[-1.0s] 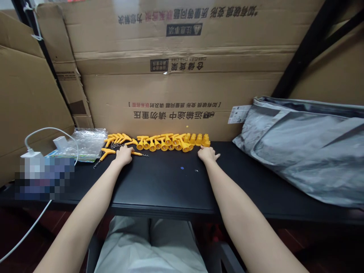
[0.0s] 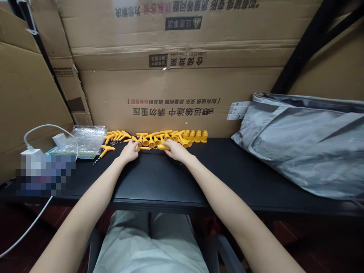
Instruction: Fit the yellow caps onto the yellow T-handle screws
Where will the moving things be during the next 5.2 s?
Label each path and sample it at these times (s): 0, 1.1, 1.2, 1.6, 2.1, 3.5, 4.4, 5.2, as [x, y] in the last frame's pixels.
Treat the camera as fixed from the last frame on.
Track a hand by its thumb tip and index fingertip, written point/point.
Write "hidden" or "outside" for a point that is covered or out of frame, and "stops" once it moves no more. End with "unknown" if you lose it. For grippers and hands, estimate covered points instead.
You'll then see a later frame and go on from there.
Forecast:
left hand: [138, 150]/[141, 147] [139, 150]/[141, 147] [139, 150]/[141, 147] [143, 151]/[144, 147] [145, 153]/[146, 151] [143, 149]/[145, 145] [147, 148]/[145, 145] [148, 149]/[145, 145]
right hand: [166, 150]/[160, 146] [165, 150]/[159, 146] [165, 150]/[159, 145] [163, 150]/[157, 145] [162, 151]/[156, 146] [159, 145]/[162, 149] stops

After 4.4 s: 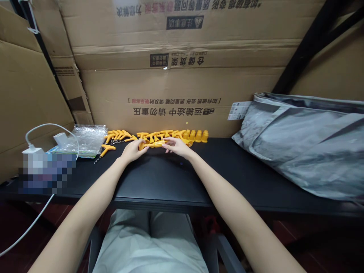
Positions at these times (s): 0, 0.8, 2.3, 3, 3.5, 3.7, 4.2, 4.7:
yellow T-handle corkscrew: [146, 146] [145, 146] [158, 131] hidden hidden hidden hidden hidden
yellow plastic cap: [159, 143] [159, 144] [167, 134] hidden hidden hidden hidden hidden
yellow T-handle corkscrew: [107, 149] [107, 149] [107, 149] [107, 149] [107, 149] [107, 149] [106, 149] [117, 148]
left hand: [148, 147]/[146, 145] [149, 148]/[146, 145] [146, 150]/[147, 152] [147, 151]/[148, 153] [147, 150]/[147, 152] [138, 145]/[138, 146] [121, 151]/[119, 145] [128, 151]/[130, 146]
right hand: [160, 146]/[160, 140] [160, 145]/[161, 143] [165, 139]/[158, 133] [193, 134]/[191, 129] [184, 135]/[181, 137] [184, 134]/[183, 133] [184, 135]/[182, 138] [185, 135]/[183, 138]

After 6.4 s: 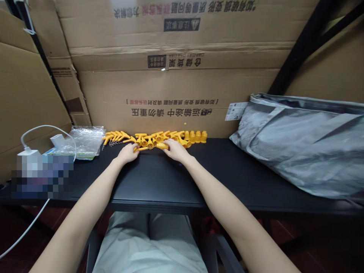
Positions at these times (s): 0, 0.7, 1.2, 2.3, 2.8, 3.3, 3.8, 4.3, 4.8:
yellow T-handle corkscrew: [140, 149] [144, 149] [142, 147] [142, 147] [143, 147] [143, 148] [145, 136] [149, 129] hidden
yellow plastic cap: [162, 146] [159, 148] [157, 146] [156, 145] [156, 145] [156, 145] [160, 135] [159, 134] hidden
left hand: [138, 152]/[139, 150] [144, 151]/[145, 148] [142, 150]/[143, 146] [145, 150]/[142, 146] [145, 148]/[142, 146] [147, 151]/[142, 147] [147, 148]/[141, 133] [143, 150]/[144, 150] [150, 156]/[151, 147]
right hand: [164, 149]/[161, 144] [159, 151]/[155, 146] [158, 147]/[161, 146] [158, 142]/[159, 146] [158, 147]/[158, 142] [159, 145]/[158, 143] [161, 139]/[164, 133] [157, 139]/[150, 134] [165, 142]/[159, 131]

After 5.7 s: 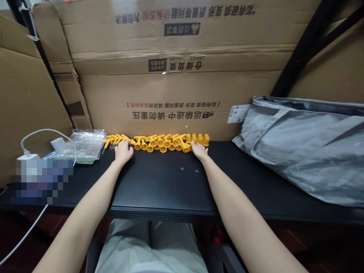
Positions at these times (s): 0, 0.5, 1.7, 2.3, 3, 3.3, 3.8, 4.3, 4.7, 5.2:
yellow T-handle corkscrew: [132, 142] [132, 142] [133, 150] [140, 150] [142, 151] stops
yellow plastic cap: [198, 142] [199, 135] [153, 155] [154, 150] [158, 149] stops
left hand: [130, 147]/[132, 145] [124, 150]/[124, 148] [128, 152]/[133, 148] [139, 153]/[141, 149] [142, 154]/[143, 150] [142, 153]/[143, 149] [142, 153]/[143, 149] [147, 153]/[143, 150] stops
right hand: [192, 141]/[191, 143] [193, 141]/[193, 138] [161, 158]/[155, 153] [159, 155]/[155, 148] [161, 147]/[160, 146] [159, 144]/[164, 153] [160, 154]/[159, 143] [160, 149]/[158, 147] stops

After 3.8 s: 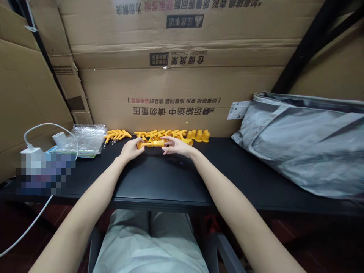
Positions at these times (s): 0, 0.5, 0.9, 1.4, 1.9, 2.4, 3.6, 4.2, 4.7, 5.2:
yellow T-handle corkscrew: [143, 144] [143, 145] [144, 145] [144, 145] [144, 145] [144, 145] [162, 120] [150, 131] hidden hidden
yellow plastic cap: [158, 143] [158, 144] [158, 143] [158, 144] [158, 143] [158, 143] [172, 126] [158, 135] hidden hidden
left hand: [143, 148]/[144, 144] [148, 147]/[144, 145] [148, 147]/[144, 145] [148, 147]/[144, 145] [148, 147]/[144, 145] [148, 147]/[144, 145] [143, 147]/[143, 138] [143, 149]/[144, 148] [130, 143]/[128, 140] [118, 146]/[114, 143]
right hand: [161, 149]/[160, 138] [160, 144]/[159, 143] [161, 146]/[160, 141] [160, 145]/[160, 142] [161, 144]/[159, 143] [160, 143]/[159, 146] [170, 131]/[171, 122] [151, 139]/[145, 132] [176, 133]/[173, 126] [205, 140]/[202, 137]

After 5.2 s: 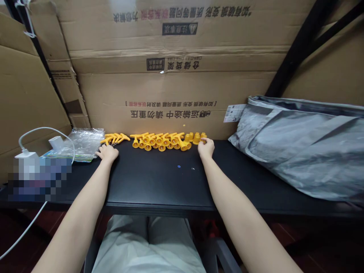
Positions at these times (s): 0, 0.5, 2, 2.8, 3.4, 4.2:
yellow T-handle corkscrew: [106, 142] [111, 151] [134, 155] [141, 153] [143, 150] [142, 149]
yellow plastic cap: [203, 140] [202, 140] hidden [165, 150] [158, 150] [156, 148]
left hand: [115, 150]/[111, 146] [127, 151]/[129, 153] [132, 156]/[133, 156] [140, 155]/[141, 153] [143, 153]/[143, 149] [141, 153]/[142, 148]

